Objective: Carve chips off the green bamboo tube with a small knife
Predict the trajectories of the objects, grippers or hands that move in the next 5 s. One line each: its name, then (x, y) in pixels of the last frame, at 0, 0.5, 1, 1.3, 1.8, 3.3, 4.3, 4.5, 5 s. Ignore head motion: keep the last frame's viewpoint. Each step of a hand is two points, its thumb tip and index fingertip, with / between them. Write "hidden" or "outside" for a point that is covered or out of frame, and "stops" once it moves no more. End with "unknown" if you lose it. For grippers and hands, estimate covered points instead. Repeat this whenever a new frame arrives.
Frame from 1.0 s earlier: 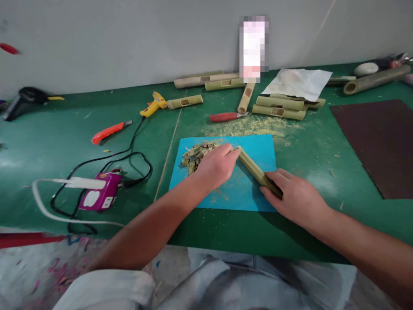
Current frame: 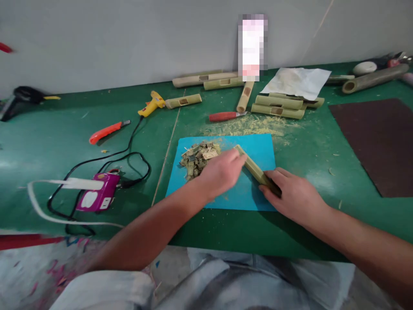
small knife: (244, 156) (240, 152) (248, 159) (236, 147) (242, 157) (256, 166) (243, 152) (241, 146) (244, 153)
left hand: (241, 158)/(239, 161) (242, 161)/(241, 162) (248, 168)/(247, 170) (236, 152)/(235, 153) (238, 158)/(235, 164) (248, 167)/(255, 163) (245, 161)/(247, 159) (243, 158)/(247, 155) (246, 161)/(248, 158)

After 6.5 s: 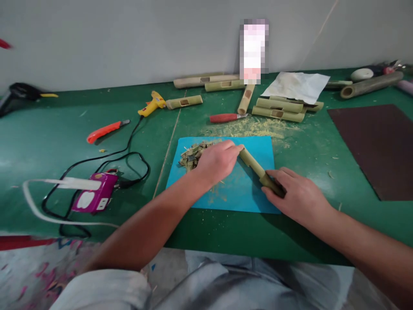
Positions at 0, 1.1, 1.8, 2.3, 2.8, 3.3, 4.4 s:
small knife: (241, 147) (248, 159) (240, 146) (241, 149) (241, 149) (238, 147) (248, 160)
left hand: (239, 151)/(242, 146) (243, 160)/(246, 157) (240, 156)/(243, 153) (241, 159)/(245, 155) (241, 158)/(243, 155) (240, 158)/(241, 154) (240, 160)/(245, 155)

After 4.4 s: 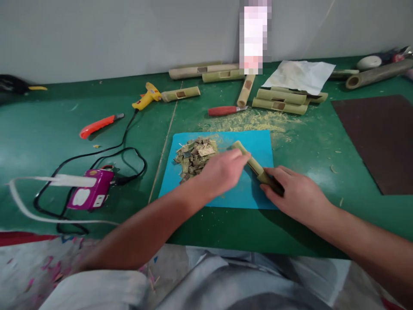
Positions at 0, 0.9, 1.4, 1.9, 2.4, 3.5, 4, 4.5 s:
small knife: (248, 155) (239, 142) (236, 140) (237, 141) (238, 142) (238, 140) (245, 153) (247, 155)

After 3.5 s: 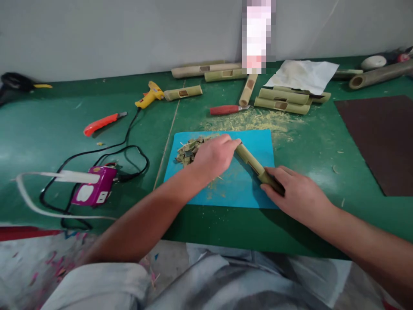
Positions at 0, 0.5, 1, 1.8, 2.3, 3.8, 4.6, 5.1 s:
green bamboo tube: (260, 171) (259, 171) (258, 172) (259, 174) (259, 174) (259, 174) (290, 167) (276, 173)
small knife: (239, 141) (245, 155) (247, 156) (246, 157) (247, 156) (252, 158) (250, 157) (249, 153)
blue mat: (221, 168) (221, 168) (221, 168) (219, 170) (218, 170) (247, 167) (251, 166) (251, 166)
left hand: (239, 155)/(242, 150) (241, 162)/(247, 157) (241, 160)/(244, 154) (243, 163)/(247, 156) (243, 164)/(247, 156) (246, 165)/(252, 159) (245, 163)/(250, 158) (244, 160)/(249, 155)
right hand: (265, 186)/(263, 176) (265, 185)/(263, 178) (264, 186)/(264, 180) (273, 167)/(268, 157) (270, 169)/(273, 151) (298, 159)/(298, 169) (287, 169)/(295, 170) (274, 178)/(279, 177)

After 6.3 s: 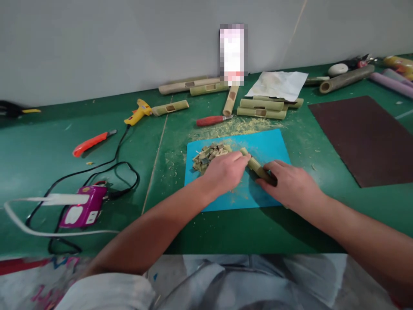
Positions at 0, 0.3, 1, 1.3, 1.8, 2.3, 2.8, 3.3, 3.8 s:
small knife: (248, 156) (259, 152) (245, 108) (231, 156) (242, 151) (245, 157) (245, 160) (249, 167) (251, 168)
left hand: (245, 162)/(248, 155) (255, 156)/(255, 156) (241, 114)/(246, 111) (226, 163)/(231, 156) (238, 155)/(243, 149) (243, 163)/(246, 157) (244, 167)/(245, 163) (245, 170)/(246, 167) (247, 172)/(247, 173)

